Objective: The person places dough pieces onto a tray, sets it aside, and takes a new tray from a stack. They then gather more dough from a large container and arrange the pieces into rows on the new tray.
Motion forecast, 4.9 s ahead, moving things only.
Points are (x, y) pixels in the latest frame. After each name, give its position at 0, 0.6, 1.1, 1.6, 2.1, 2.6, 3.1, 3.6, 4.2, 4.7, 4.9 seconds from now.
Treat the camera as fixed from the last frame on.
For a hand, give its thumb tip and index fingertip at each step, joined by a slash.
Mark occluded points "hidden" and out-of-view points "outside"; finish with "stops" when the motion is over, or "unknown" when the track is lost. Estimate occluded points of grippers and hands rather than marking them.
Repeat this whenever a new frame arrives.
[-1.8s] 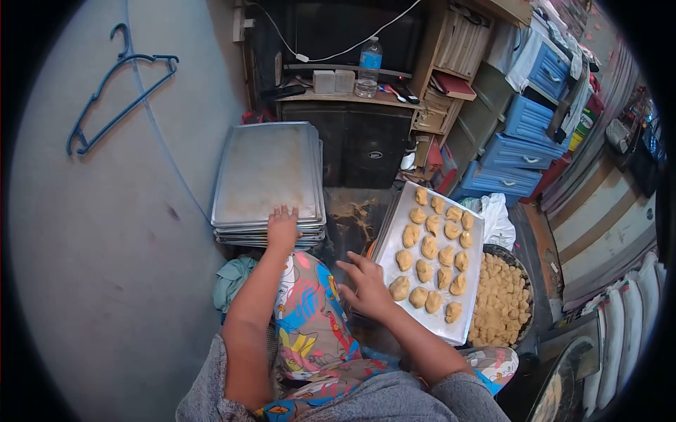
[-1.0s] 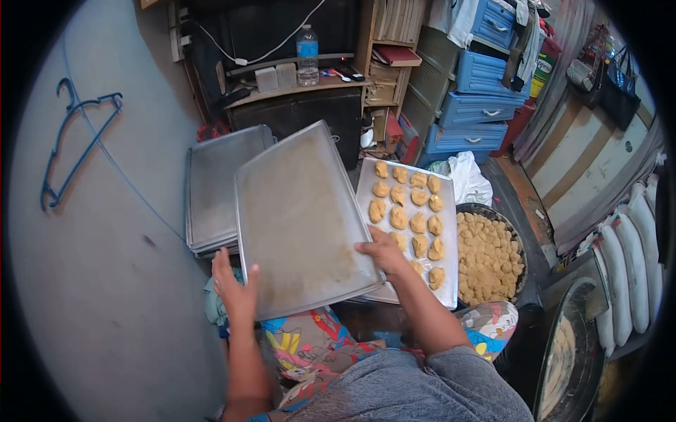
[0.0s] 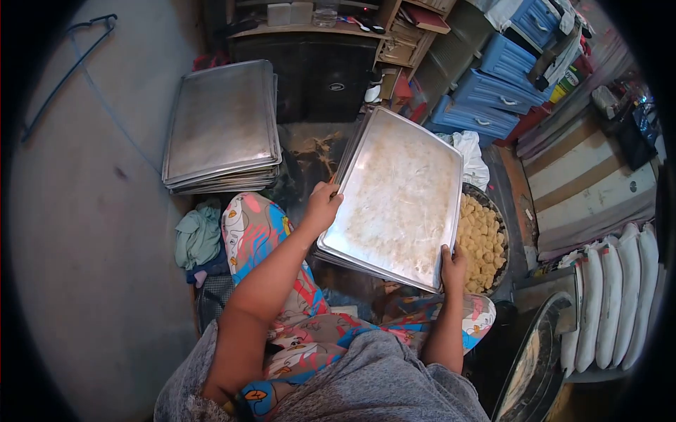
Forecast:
left hand: (341, 197)/(339, 189) (376, 121)/(356, 63) (389, 180)/(376, 155) (328, 179)/(330, 179) (337, 194)/(332, 189) (343, 189)/(342, 186) (344, 182)/(345, 179) (346, 178)/(347, 175) (338, 170)/(341, 173) (478, 217)/(479, 204) (475, 226)/(469, 218)
right hand: (445, 246)/(449, 239) (552, 198)/(581, 184) (392, 172)/(413, 159) (395, 169)/(415, 159) (376, 164)/(390, 150) unknown

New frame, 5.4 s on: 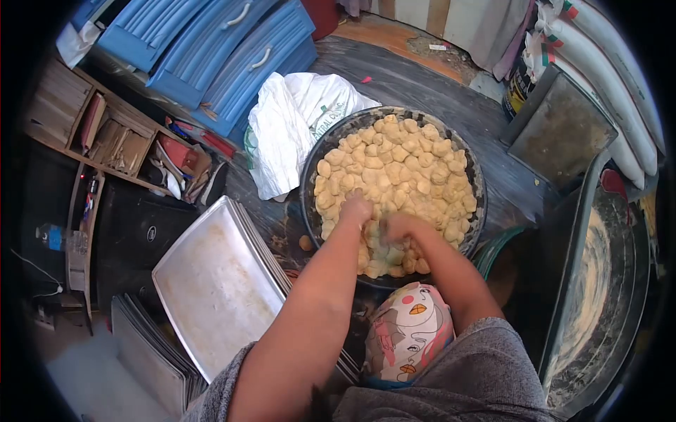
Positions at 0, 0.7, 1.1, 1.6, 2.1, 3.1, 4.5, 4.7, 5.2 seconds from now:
bunch of dough pieces: hidden hidden hidden hidden (391, 249) (221, 314) (243, 343) stops
left hand: (372, 205)/(359, 194) (386, 243)/(371, 208) (399, 233)/(382, 196) (390, 255)/(384, 212) (377, 263)/(386, 230) (198, 350)/(179, 309) (291, 265)/(288, 262) (291, 265)/(290, 265) (282, 253)/(290, 242)
right hand: (385, 251)/(380, 229) (399, 241)/(416, 219) (407, 238)/(426, 217) (388, 242)/(400, 213) (397, 273)/(400, 242) (216, 343)/(181, 294) (286, 260)/(286, 257) (278, 253)/(279, 251) (285, 235)/(288, 230)

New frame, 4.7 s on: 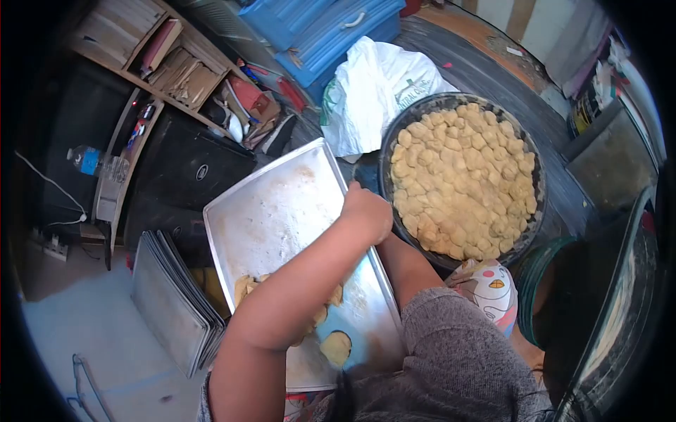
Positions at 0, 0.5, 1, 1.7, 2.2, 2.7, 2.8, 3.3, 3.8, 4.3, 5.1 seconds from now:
dough piece: hidden hidden (256, 286) (223, 225) (209, 217) (225, 216) stops
dough piece: hidden hidden (301, 235) (208, 224) (236, 211) (264, 197) stops
dough piece: hidden hidden hidden (293, 271) (293, 271) (290, 274) (296, 269) (300, 164) (287, 181) (285, 187) (285, 187)
dough piece: hidden hidden hidden hidden hidden hidden (270, 285) (270, 285) (261, 291) (234, 259) (227, 246)
left hand: (376, 222)/(372, 222) (378, 205)/(387, 196) (250, 298)/(249, 280) (222, 235)/(216, 224) (228, 224)/(223, 212) (258, 231)/(253, 212) (271, 239)/(270, 220) (274, 243)/(268, 217) (258, 306)/(254, 280) (235, 262)/(227, 256) (235, 249)/(228, 242)
right hand: (345, 212)/(345, 210) (360, 194)/(362, 190) (312, 250)/(298, 226) (211, 232)/(207, 212) (289, 244)/(290, 215) (282, 291)/(271, 273) (290, 283)/(281, 268) (297, 185)/(286, 161) (293, 197)/(289, 187) (256, 250)/(255, 230) (247, 246)/(254, 233)

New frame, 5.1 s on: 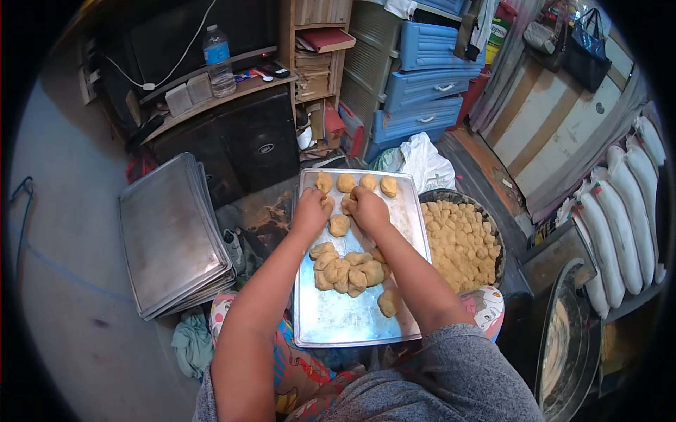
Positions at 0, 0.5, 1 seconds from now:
dough piece: (348, 204) (368, 207) (373, 209)
left hand: (329, 206)/(324, 199) (354, 222)/(357, 210) (363, 233)/(366, 216)
right hand: (345, 207)/(355, 201) (376, 215)/(379, 207) (396, 209)/(401, 200)

